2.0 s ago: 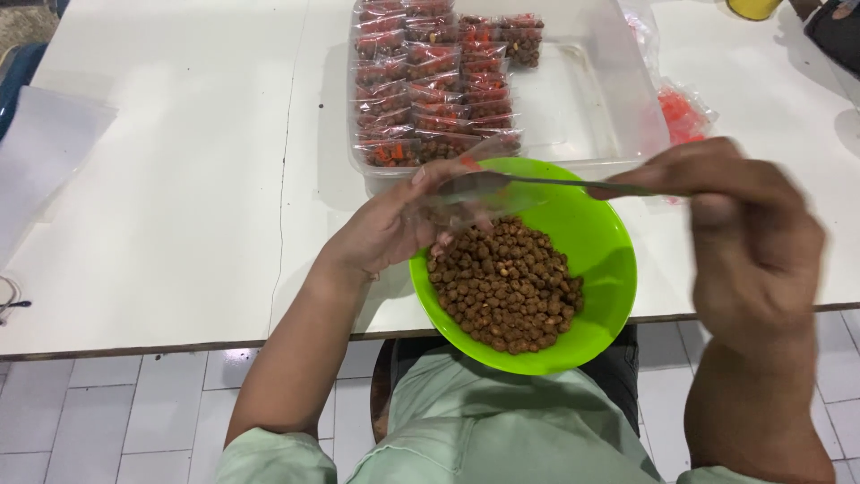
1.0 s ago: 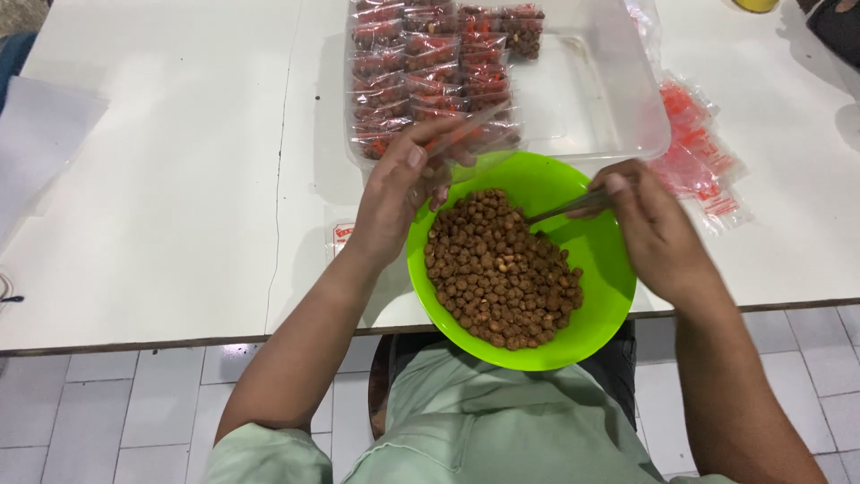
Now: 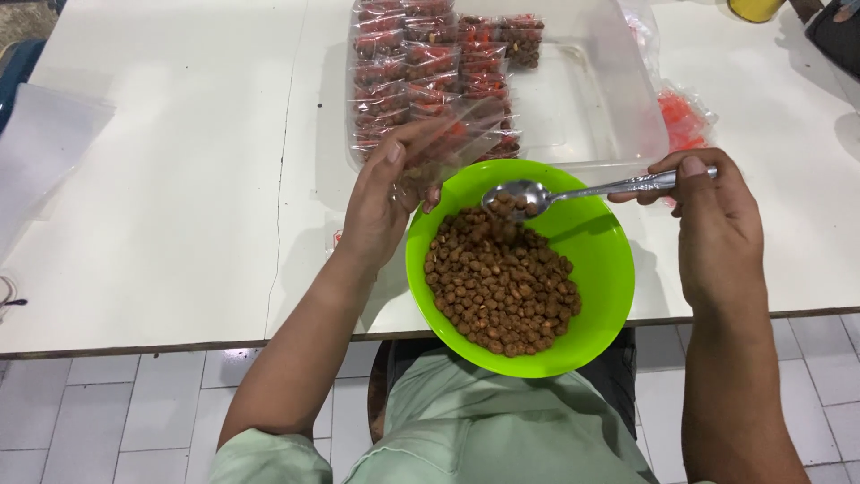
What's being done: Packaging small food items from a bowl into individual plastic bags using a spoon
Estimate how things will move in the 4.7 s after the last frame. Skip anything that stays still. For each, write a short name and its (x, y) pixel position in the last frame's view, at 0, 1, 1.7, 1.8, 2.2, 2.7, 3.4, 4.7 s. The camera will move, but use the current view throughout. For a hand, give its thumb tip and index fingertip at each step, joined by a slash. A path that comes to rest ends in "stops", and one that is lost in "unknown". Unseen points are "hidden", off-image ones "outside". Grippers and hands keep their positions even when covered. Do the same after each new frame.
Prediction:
metal spoon: (591, 191) (611, 127) (570, 211) (558, 215) (553, 219) (587, 212) (612, 190) (594, 157)
left hand: (403, 146)/(443, 128) (431, 168)/(459, 144) (393, 139)/(442, 126) (396, 139)/(442, 128) (393, 139)/(440, 127) (388, 136)/(438, 120) (391, 137)/(438, 121) (427, 165)/(460, 146)
right hand: (692, 161)/(664, 170) (762, 82)/(727, 94) (612, 180)/(595, 191) (599, 178)/(583, 194) (598, 179)/(577, 192) (664, 173)/(639, 186) (709, 160)/(694, 175) (726, 130)/(694, 137)

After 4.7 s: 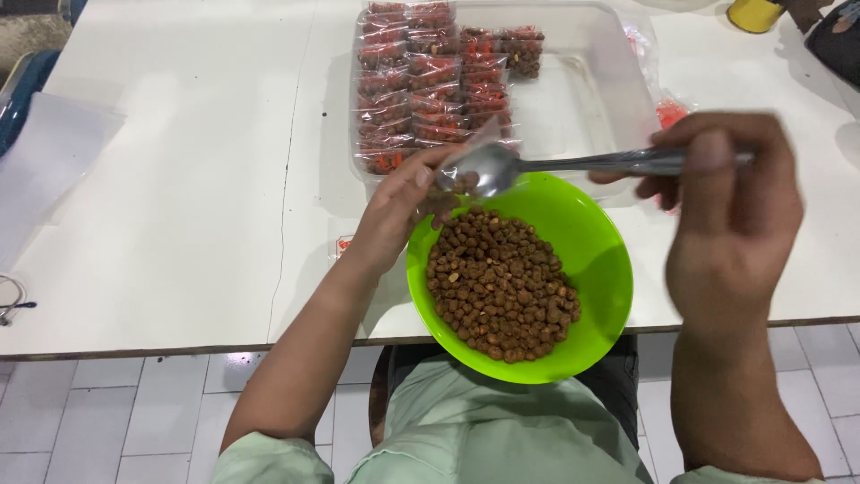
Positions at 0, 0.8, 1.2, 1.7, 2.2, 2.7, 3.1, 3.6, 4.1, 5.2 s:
metal spoon: (589, 164) (572, 213) (549, 224) (600, 215) (612, 198) (611, 197) (671, 112) (693, 98) (582, 233) (588, 206)
small clear plastic bag with red label: (454, 168) (391, 124) (417, 127) (412, 130) (408, 131) (411, 132) (450, 151) (437, 152) (427, 147) (422, 142)
left hand: (427, 172)/(461, 153) (355, 122)/(412, 117) (367, 125)/(431, 119) (369, 129)/(426, 118) (371, 129)/(426, 118) (371, 134)/(428, 119) (402, 157)/(458, 139) (394, 147)/(456, 138) (383, 139)/(444, 130) (380, 138)/(440, 127)
right hand: (716, 139)/(686, 145) (617, 187)/(600, 200) (586, 196)/(558, 206) (679, 185)/(657, 194) (705, 173)/(683, 181) (700, 168)/(682, 178) (848, 84)/(795, 98) outside/(807, 110) (615, 199)/(603, 217) (670, 162)/(644, 176)

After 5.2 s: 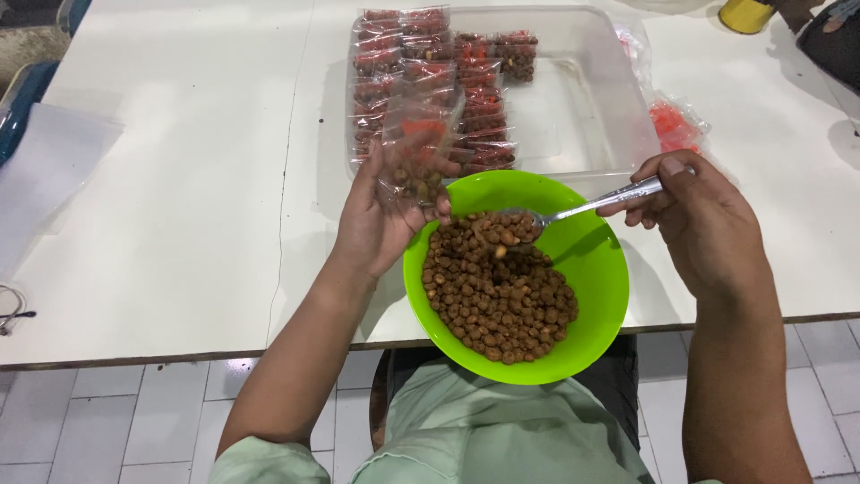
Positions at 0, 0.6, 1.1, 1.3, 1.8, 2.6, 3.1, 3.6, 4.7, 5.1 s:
metal spoon: (585, 208) (593, 210) (599, 209) (604, 209) (617, 201) (673, 109) (549, 123) (588, 216) (530, 234) (557, 236)
small clear plastic bag with red label: (418, 148) (419, 147) (418, 148) (418, 147) (417, 147) (449, 169) (423, 168) (394, 139) (409, 139) (408, 142)
left hand: (377, 145)/(436, 133) (378, 145)/(436, 133) (377, 145)/(436, 134) (378, 145)/(437, 133) (376, 146)/(435, 134) (408, 171)/(458, 159) (388, 156)/(449, 150) (357, 138)/(414, 122) (367, 140)/(427, 128) (368, 142)/(427, 130)
right hand: (664, 164)/(639, 178) (673, 163)/(649, 184) (681, 158)/(660, 183) (691, 157)/(674, 178) (709, 149)/(693, 172) (845, 32)/(796, 74) (710, 141)/(658, 116) (627, 172)/(618, 183) (596, 185)/(574, 198) (629, 180)/(609, 196)

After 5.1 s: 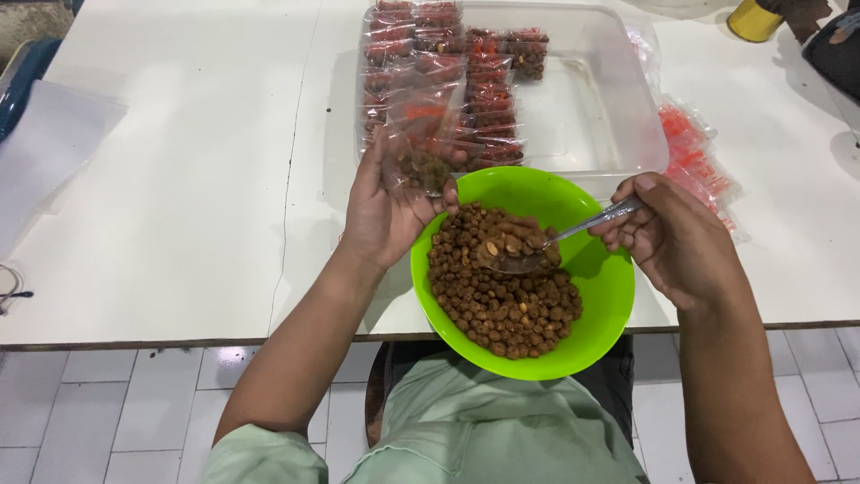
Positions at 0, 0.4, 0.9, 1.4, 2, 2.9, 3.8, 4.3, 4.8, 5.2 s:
metal spoon: (567, 233) (580, 232) (583, 234) (674, 116) (502, 151) (647, 206) (537, 247) (531, 230) (570, 228) (568, 232)
small clear plastic bag with red label: (423, 132) (422, 131) (421, 131) (453, 147) (457, 161) (436, 149) (444, 147) stops
left hand: (383, 130)/(443, 121) (381, 130)/(438, 124) (381, 130)/(438, 124) (413, 151)/(465, 142) (446, 175)/(466, 149) (410, 149)/(454, 138) (416, 152)/(452, 126) (416, 152)/(455, 130) (417, 154)/(456, 136) (416, 156)/(452, 138)
right hand: (643, 179)/(621, 194) (656, 181)/(635, 199) (664, 180)/(641, 198) (838, 45)/(790, 76) (543, 125)/(526, 119) (747, 143)/(735, 157) (567, 204)/(546, 222) (587, 183)/(566, 197) (639, 182)/(618, 193) (640, 186)/(618, 200)

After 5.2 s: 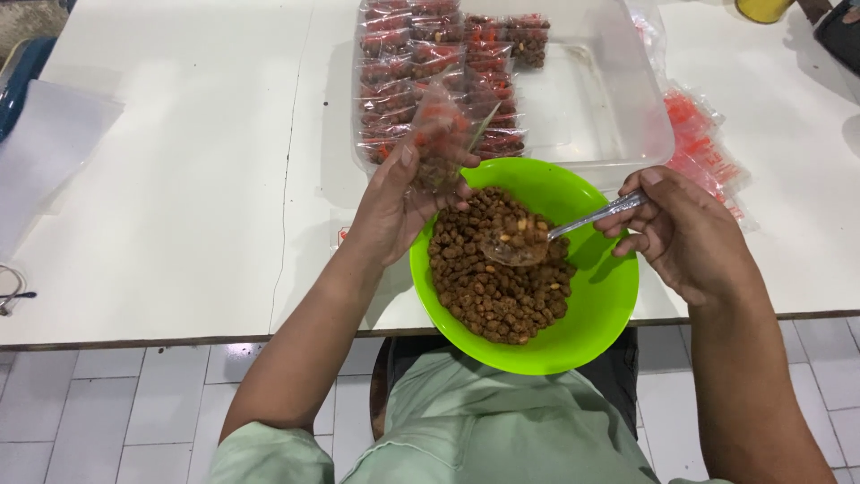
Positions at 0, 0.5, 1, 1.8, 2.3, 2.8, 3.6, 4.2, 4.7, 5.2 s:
metal spoon: (571, 226) (604, 205) (664, 94) (660, 50) (606, 244) (552, 265) (536, 231) (570, 230) (577, 231) (586, 224)
small clear plastic bag with red label: (439, 138) (445, 143) (467, 149) (444, 144) (437, 134) stops
left hand: (412, 151)/(449, 131) (416, 160)/(458, 131) (449, 184)/(467, 133) (412, 151)/(460, 133) (404, 140)/(448, 130) (409, 140)/(454, 131) stops
right hand: (646, 177)/(623, 192) (694, 152)/(673, 170) outside/(794, 37) (831, 47)/(780, 24) (624, 194)/(631, 217) (582, 218)/(574, 237) (589, 196)/(570, 207) (646, 185)/(621, 196) (660, 179)/(635, 194) (676, 169)/(654, 186)

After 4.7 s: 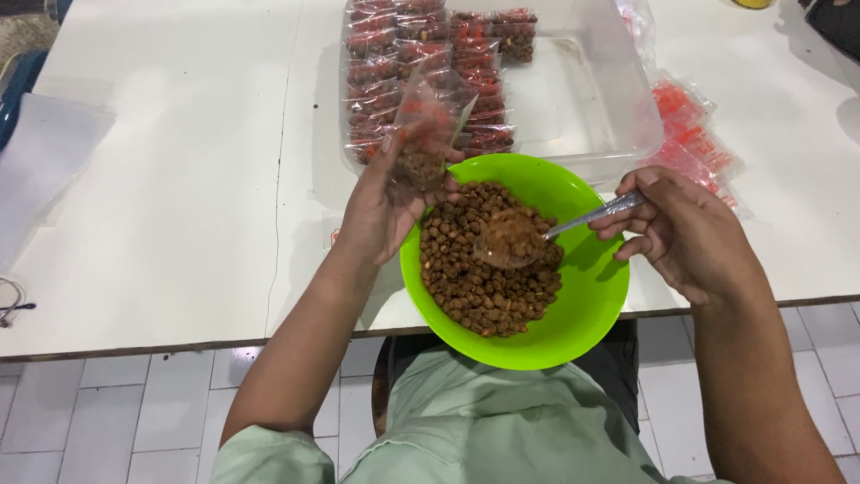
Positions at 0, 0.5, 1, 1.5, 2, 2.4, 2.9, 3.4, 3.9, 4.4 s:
metal spoon: (567, 226) (576, 218) (663, 73) (463, 116) (439, 148) (675, 135) (580, 271) (539, 246) (523, 222) (546, 218)
small clear plastic bag with red label: (429, 132) (426, 131) (449, 149) (431, 146) (426, 164) (413, 124) (397, 116) (403, 113) stops
left hand: (391, 140)/(436, 128) (392, 141)/(439, 127) (423, 163)/(453, 134) (409, 158)/(443, 137) (421, 155)/(442, 142) (382, 138)/(424, 129) (362, 128)/(415, 116) (369, 133)/(412, 120) stops
right hand: (648, 171)/(623, 187) (663, 160)/(641, 178) outside/(770, 18) (517, 61)/(502, 60) (492, 170)/(468, 127) (836, 45)/(790, 75) (607, 216)/(603, 235) (561, 208)/(550, 222) (560, 181)/(550, 194) (618, 160)/(599, 178)

